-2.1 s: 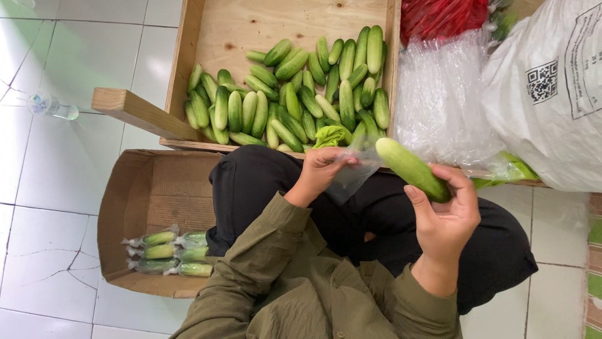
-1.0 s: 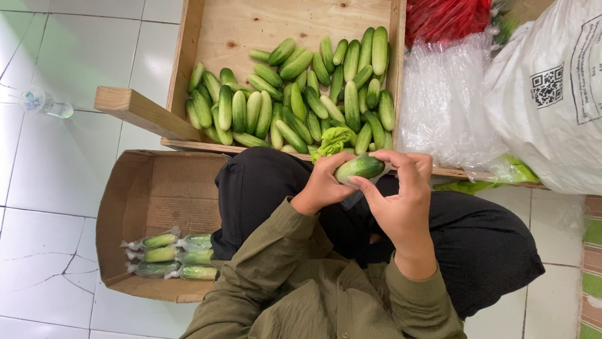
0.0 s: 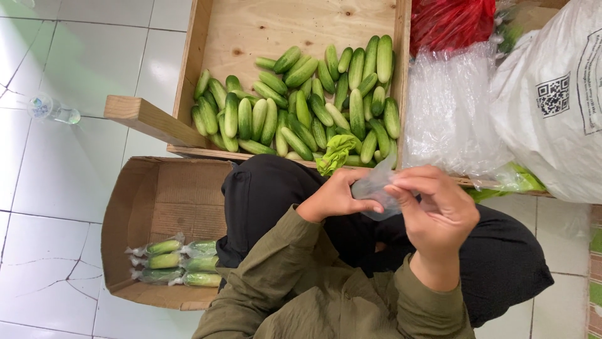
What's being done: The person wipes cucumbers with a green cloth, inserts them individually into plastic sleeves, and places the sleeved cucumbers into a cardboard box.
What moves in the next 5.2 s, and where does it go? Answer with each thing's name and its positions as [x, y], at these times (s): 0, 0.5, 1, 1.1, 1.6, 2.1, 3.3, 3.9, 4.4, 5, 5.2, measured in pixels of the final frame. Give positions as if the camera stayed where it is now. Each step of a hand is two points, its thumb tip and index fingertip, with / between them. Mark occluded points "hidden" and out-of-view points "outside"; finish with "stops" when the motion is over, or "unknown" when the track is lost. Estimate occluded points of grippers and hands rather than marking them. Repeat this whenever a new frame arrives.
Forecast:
cucumber with pale tip: [369, 194] [340, 168] [350, 172] [352, 172] [360, 177] [354, 172] [339, 158] [326, 153] [324, 153] [327, 158] [328, 165]
clear plastic sleeve: [378, 188] [347, 139] [373, 152] [375, 152] [388, 167] [381, 157] [338, 115] [309, 115] [306, 117] [311, 120] [311, 128]
left hand: [391, 210]/[381, 187] [363, 159]/[360, 164] [374, 171]/[366, 172] [380, 171]/[373, 174] [386, 179]/[373, 183] [379, 175]/[372, 178] [346, 136]/[350, 130] [324, 131]/[328, 136] [322, 131]/[324, 134] [333, 136]/[331, 136] [331, 139]/[332, 133]
right hand: [382, 183]/[394, 184] [359, 176]/[364, 166] [370, 167]/[370, 161] [378, 166]/[376, 163] [428, 146]/[426, 140] [445, 143]/[439, 133] [356, 170]/[360, 160] [332, 176]/[337, 162] [332, 171]/[326, 160] [335, 181]/[342, 159] [346, 180]/[341, 167]

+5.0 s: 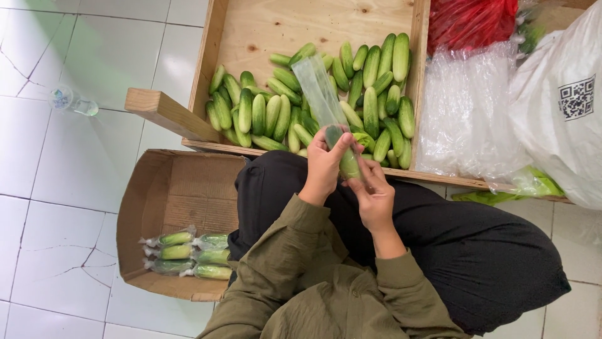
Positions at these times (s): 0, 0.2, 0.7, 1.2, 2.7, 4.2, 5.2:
cucumber with pale tip: [343, 153] [344, 161] [347, 192] [346, 203] [368, 172] hidden [361, 144]
clear plastic sleeve: [328, 115] [328, 124] [358, 152] [368, 173] [383, 162] [392, 157] [358, 141]
left hand: [351, 131]/[348, 131] [348, 135]/[349, 129] [372, 159]/[361, 178] [383, 180]/[376, 189] [400, 176]/[393, 157] [397, 163]/[383, 162] [350, 123]/[344, 129]
right hand: [351, 177]/[359, 156] [362, 177]/[357, 163] [382, 161]/[372, 142] [355, 162]/[364, 163] [386, 151]/[389, 145] [388, 142]/[393, 140] [340, 147]/[342, 147]

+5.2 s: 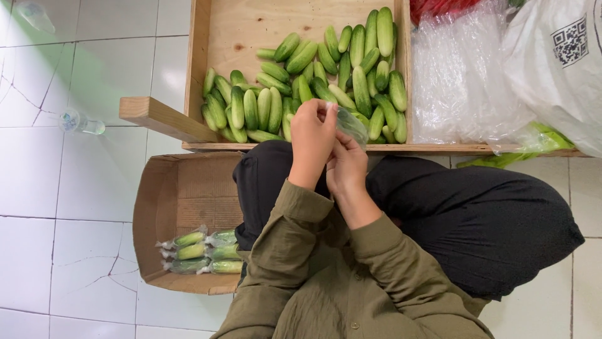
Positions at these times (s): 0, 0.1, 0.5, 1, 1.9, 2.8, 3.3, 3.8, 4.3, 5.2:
cucumber with pale tip: [350, 126] [343, 125] [353, 124] [338, 153] [345, 147] [335, 148] [325, 165] [333, 165] [327, 156] [191, 239]
clear plastic sleeve: [346, 123] [341, 122] [348, 122] [338, 151] [346, 140] [336, 142] [328, 159] [337, 160] [328, 150] [190, 237]
left hand: [335, 107]/[330, 113] [335, 111]/[329, 116] [338, 118]/[339, 119] [341, 125]/[341, 128] [356, 137]/[351, 129] [339, 124]/[342, 117] [340, 129]/[343, 123] [357, 135]/[360, 116] [323, 117]/[336, 103] [167, 236]/[165, 227]
right hand: [329, 132]/[332, 132] [328, 133]/[331, 132] [337, 137]/[344, 127] [342, 131]/[342, 133] [360, 123]/[360, 122] [345, 123]/[344, 127] [346, 128]/[343, 124] [366, 121]/[363, 129] [356, 124]/[340, 122] [197, 243]/[201, 238]

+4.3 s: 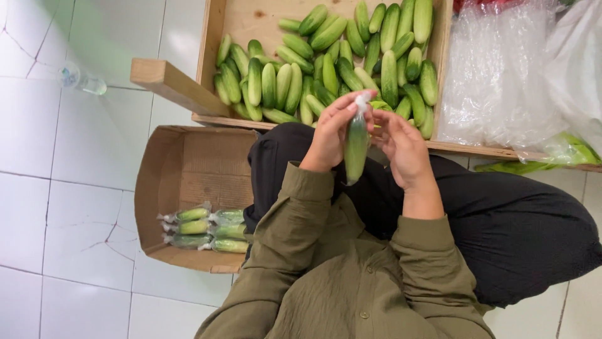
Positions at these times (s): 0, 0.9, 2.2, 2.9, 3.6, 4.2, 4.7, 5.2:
cucumber with pale tip: [356, 147] [208, 212] [232, 216] [228, 217] [233, 212] [240, 208] stops
clear plastic sleeve: [357, 141] [206, 210] [231, 216] [227, 216] [232, 212] [237, 208] stops
lime green cloth: [380, 107] [380, 107] [380, 107] [380, 107] [380, 107] [365, 128] [364, 129] [378, 124]
light green cucumber: [323, 93] hidden hidden hidden hidden hidden hidden [362, 97]
left hand: [356, 104]/[372, 91] [173, 211]/[171, 201] [211, 222]/[208, 219] [216, 220]/[210, 218] [247, 182]/[248, 173] [355, 101]/[355, 98] [336, 107]/[334, 106] [360, 101]/[355, 86]
right hand: [391, 116]/[372, 111] [206, 223]/[209, 217] [237, 202]/[238, 193] [230, 198]/[229, 183] [310, 133]/[303, 131] [358, 151]/[363, 135] [359, 151]/[362, 134] [385, 134]/[386, 125]

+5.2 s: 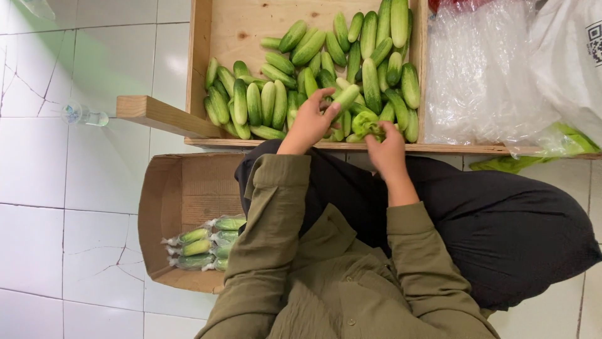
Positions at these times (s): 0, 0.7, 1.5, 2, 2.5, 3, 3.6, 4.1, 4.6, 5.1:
lime green cloth: [368, 125] [386, 126] [389, 134] [388, 135] [388, 135] [390, 134] [404, 127] [376, 118] [363, 116] [332, 144]
light green cucumber: [342, 101] [360, 123] [362, 127] [364, 128] [364, 127] [364, 126] [356, 118] [353, 126] [349, 120] [330, 109]
left hand: [336, 105]/[331, 91] [350, 122]/[364, 113] [354, 129]/[365, 111] [351, 132]/[368, 114] [353, 131]/[368, 111] [355, 131]/[368, 110] [355, 122]/[360, 94] [358, 126]/[362, 112] [344, 104]/[357, 100] [319, 97]/[331, 89]
right hand: [369, 135]/[370, 127] [378, 128]/[385, 107] [372, 130]/[389, 117] [369, 133]/[390, 120] [371, 131]/[391, 119] [373, 131]/[391, 121] [398, 135]/[423, 110] [374, 123]/[367, 99] [361, 124]/[360, 98] [335, 147]/[323, 134]

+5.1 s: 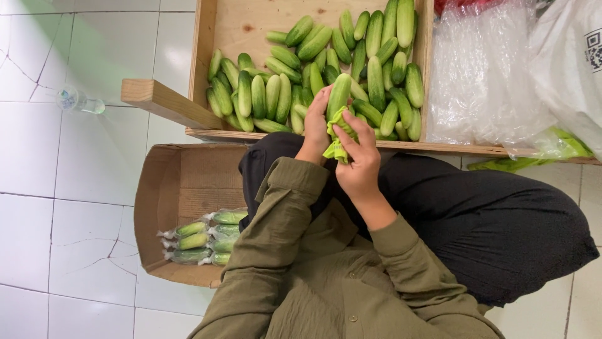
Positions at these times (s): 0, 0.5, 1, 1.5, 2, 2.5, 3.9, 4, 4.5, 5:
lime green cloth: [339, 137] [345, 111] [347, 114] [337, 135] [350, 107] [352, 124] [364, 113] [365, 106] [339, 134] [361, 109]
light green cucumber: [338, 102] [336, 102] [339, 111] [326, 103] [342, 117] [346, 106] [353, 106] [352, 112] [328, 103] [348, 113]
left hand: [328, 89]/[340, 82] [325, 87]/[340, 90] [327, 91]/[335, 101] [306, 86]/[319, 96] [335, 94]/[346, 107] [333, 91]/[339, 102] [354, 97]/[361, 107] [354, 100]/[361, 107] [313, 90]/[322, 86] [348, 89]/[354, 86]
right hand: [344, 139]/[333, 124] [351, 118]/[338, 96] [358, 121]/[341, 105] [345, 139]/[329, 124] [362, 117]/[346, 94] [364, 132]/[346, 111] [375, 120]/[359, 102] [376, 114]/[360, 94] [349, 140]/[333, 120] [370, 115]/[360, 93]

